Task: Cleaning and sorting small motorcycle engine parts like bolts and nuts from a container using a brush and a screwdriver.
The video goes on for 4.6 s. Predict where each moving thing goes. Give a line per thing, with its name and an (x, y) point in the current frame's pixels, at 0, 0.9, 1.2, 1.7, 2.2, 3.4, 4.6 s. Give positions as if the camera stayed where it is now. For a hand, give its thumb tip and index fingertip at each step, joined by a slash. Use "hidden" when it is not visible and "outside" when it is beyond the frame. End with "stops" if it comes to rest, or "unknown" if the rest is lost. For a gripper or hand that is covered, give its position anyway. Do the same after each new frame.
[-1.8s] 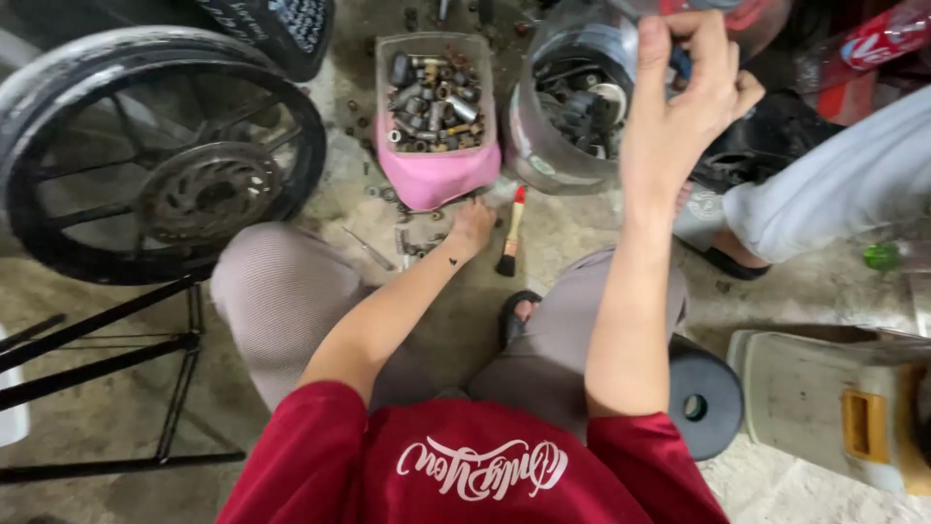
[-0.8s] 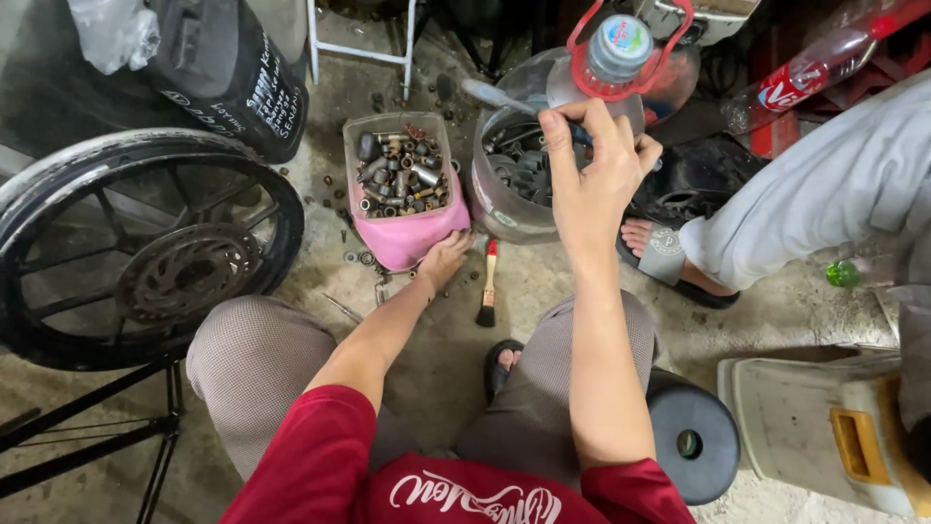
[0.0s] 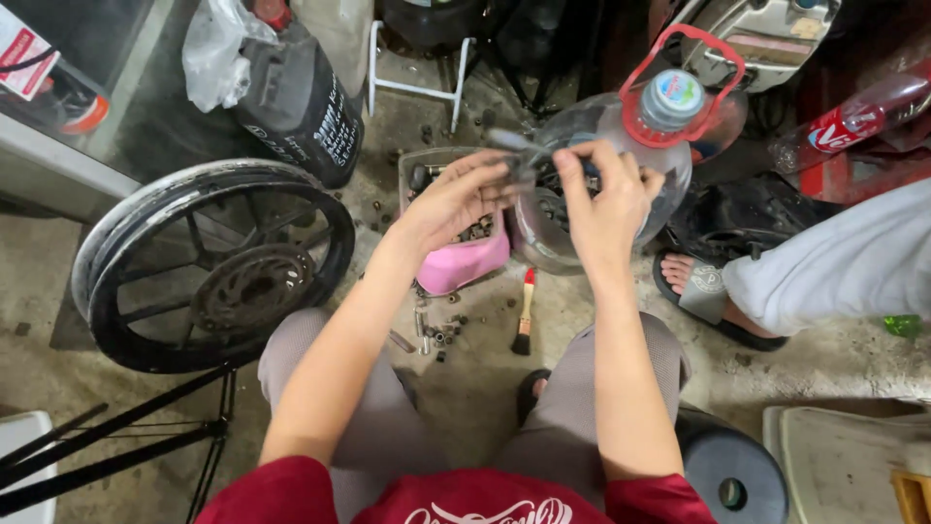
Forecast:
blue and grey toothbrush: (560, 160) (561, 134) (545, 140) (534, 139) (510, 168) (611, 153) (586, 157)
dark steel bushing: (515, 173) (468, 141) (456, 134) (461, 142) (457, 162) hidden hidden
left hand: (508, 169)/(520, 159) (472, 154)/(471, 130) (468, 143)/(455, 115) (470, 156)/(456, 130) (480, 182)/(461, 137) (500, 310)/(511, 296) (529, 219)/(530, 213)
right hand: (555, 152)/(568, 160) (569, 131)/(572, 146) (555, 137)/(554, 143) (536, 139)/(548, 146) (511, 166)/(523, 166) (623, 159)/(629, 169) (589, 156)/(600, 164)

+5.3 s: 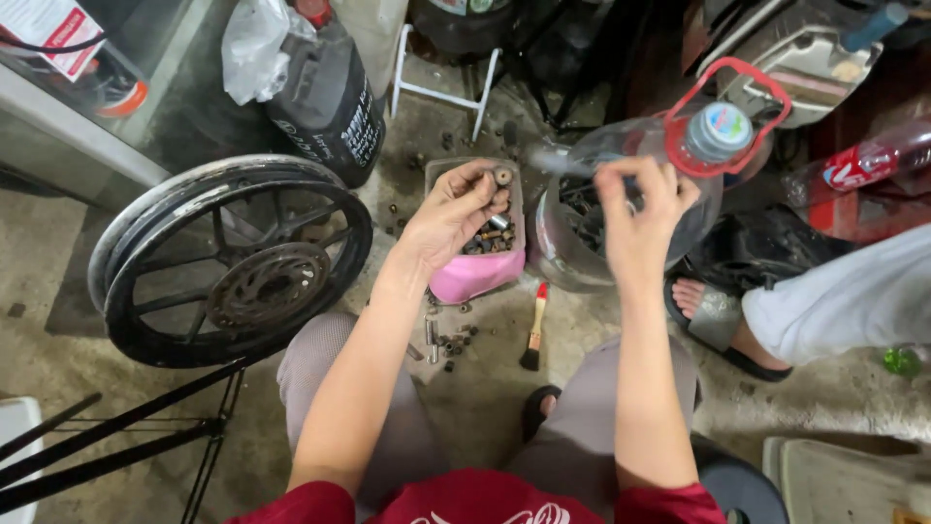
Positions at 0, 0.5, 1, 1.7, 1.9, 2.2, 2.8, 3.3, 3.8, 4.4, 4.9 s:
blue and grey toothbrush: (594, 173) (579, 169) (559, 185) (596, 173) (565, 186) (578, 182) (595, 171) (557, 190) (625, 170) (647, 182) (639, 188)
left hand: (490, 179)/(503, 169) (497, 178)/(506, 171) (496, 176)/(509, 167) (498, 172)/(518, 178) (493, 171)/(514, 182) (496, 173)/(508, 184) (510, 175)/(507, 153) (503, 186)/(502, 158) (472, 227)/(463, 169) (461, 348)/(457, 306) (448, 344)/(449, 331)
right hand: (595, 170)/(603, 175) (584, 166)/(587, 171) (562, 181)/(565, 187) (597, 171)/(606, 173) (569, 183)/(575, 188) (581, 176)/(583, 186) (598, 169)/(604, 176) (560, 185)/(568, 189) (630, 168)/(631, 183) (659, 190)/(659, 198) (647, 192)/(648, 203)

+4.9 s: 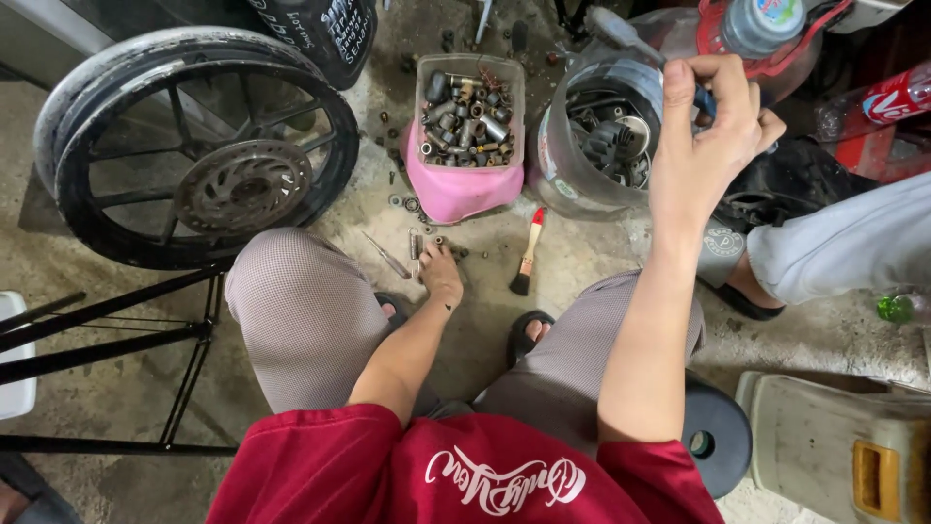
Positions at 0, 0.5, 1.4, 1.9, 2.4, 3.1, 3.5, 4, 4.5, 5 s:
blue and grey toothbrush: (665, 64) (655, 64) (568, 58) (599, 51) (584, 52) (527, 30) (511, 38) (520, 46) (515, 72) (569, 53)
brass sleeve bushing: hidden hidden (497, 63) (498, 54) (507, 58) (456, 67) (456, 54) (509, 80) stops
grey-capped metal plug: hidden hidden (502, 85) (495, 74) (504, 79) (449, 88) (434, 81) (456, 69) (481, 55) (499, 69)
left hand: (441, 266)/(443, 252) (440, 241)/(430, 248) (501, 36)/(500, 47) (470, 28)/(510, 36) (485, 36)/(522, 57) (444, 54)/(453, 68) (431, 25)/(456, 57) (467, 90)/(474, 74) (500, 76)/outside (515, 82)/outside
right hand: (675, 65)/(673, 87) (664, 65)/(664, 87) (572, 57)/(575, 68) (602, 44)/(604, 61) (545, 63)/(544, 50) (521, 20)/(516, 19) (501, 45)/(501, 32) (499, 48)/(526, 13) (515, 64)/(526, 65) (579, 43)/(594, 57)

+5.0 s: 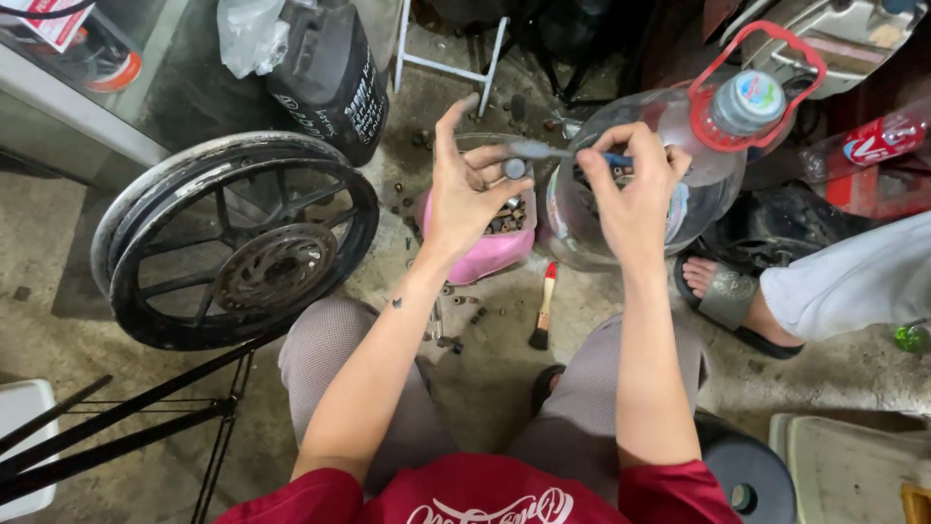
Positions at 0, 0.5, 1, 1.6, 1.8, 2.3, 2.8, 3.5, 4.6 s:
blue and grey toothbrush: (576, 154) (570, 156) (549, 176) (629, 149) (640, 152) (659, 174) (660, 192) (642, 194) (647, 190)
grey-capped metal plug: (515, 169) (498, 159) (489, 174) hidden hidden hidden hidden hidden hidden
left hand: (530, 179)/(477, 104) (519, 173)/(447, 86) (517, 181)/(453, 87) (516, 227)/(502, 224) (501, 313)/(488, 320) (408, 243)/(409, 224) (405, 242)/(407, 216) (402, 252)/(407, 242) (419, 281)/(421, 275)
right hand: (585, 147)/(598, 155) (580, 153)/(589, 152) (552, 171)/(574, 167) (627, 145)/(650, 154) (646, 150)/(656, 160) (665, 169)/(675, 184) (659, 183)/(679, 196) (644, 188)/(661, 200) (650, 176)/(661, 191)

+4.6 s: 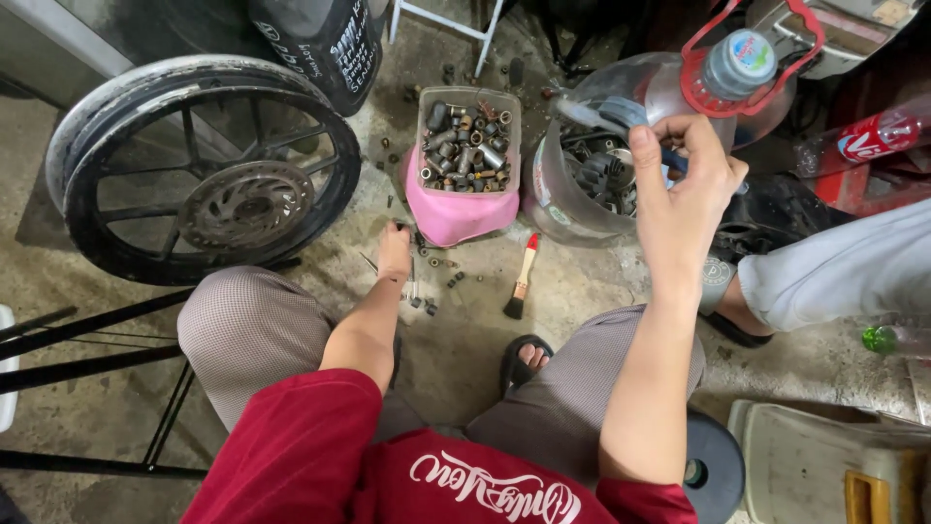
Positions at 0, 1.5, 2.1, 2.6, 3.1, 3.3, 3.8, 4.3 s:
blue and grey toothbrush: (631, 137) (567, 115) (577, 123) (616, 104) (584, 117) (565, 130) (654, 102) (598, 108)
left hand: (403, 240)/(406, 235) (500, 76)/(514, 100) (499, 65)/(510, 96) (506, 73)/(517, 100) (507, 81)/(524, 109) (506, 91)/(523, 113) (498, 64)/(522, 116) (489, 92)/(504, 105)
right hand: (635, 120)/(646, 140) (563, 116)/(584, 118) (571, 123)/(598, 123) (610, 104)/(637, 108) (576, 116)/(597, 120) (561, 128)/(586, 127) (648, 98)/(665, 106) (593, 105)/(611, 120)

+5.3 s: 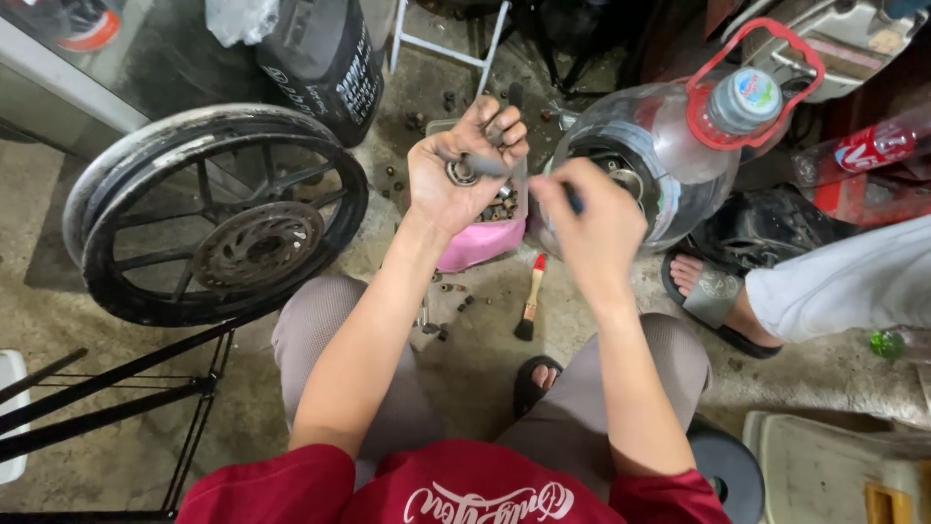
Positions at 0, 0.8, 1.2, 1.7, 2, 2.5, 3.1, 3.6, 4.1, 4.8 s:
blue and grey toothbrush: (534, 179) (587, 156) (564, 163) (614, 141) (607, 143) (580, 165) (589, 167) (650, 158) (651, 172) (633, 167)
round steel bearing: (463, 170) hidden hidden hidden hidden hidden hidden hidden (477, 216) (477, 216)
small metal spacer nut: (496, 132) (512, 135) (512, 135) (512, 141) (509, 144) (517, 153) (520, 154) hidden hidden hidden
small dark nuts: hidden hidden hidden hidden hidden hidden hidden (467, 305) (470, 294) (472, 286)
left hand: (456, 154)/(474, 124) (507, 125)/(507, 121) (503, 125)/(523, 124) (499, 123)/(515, 126) (498, 125)/(512, 128) (543, 169)/(465, 61) (537, 173)/(453, 54) (514, 228)/(520, 191) (456, 287)/(464, 276) (478, 294)/(479, 294)
right hand: (536, 179)/(546, 190) (591, 157)/(593, 165) (563, 165)/(568, 168) (612, 144)/(621, 142) (604, 150)/(615, 146) (587, 166)/(584, 171) (595, 167)/(592, 169) (648, 156)/(650, 164) (649, 169)/(647, 181) (635, 170)/(630, 177)

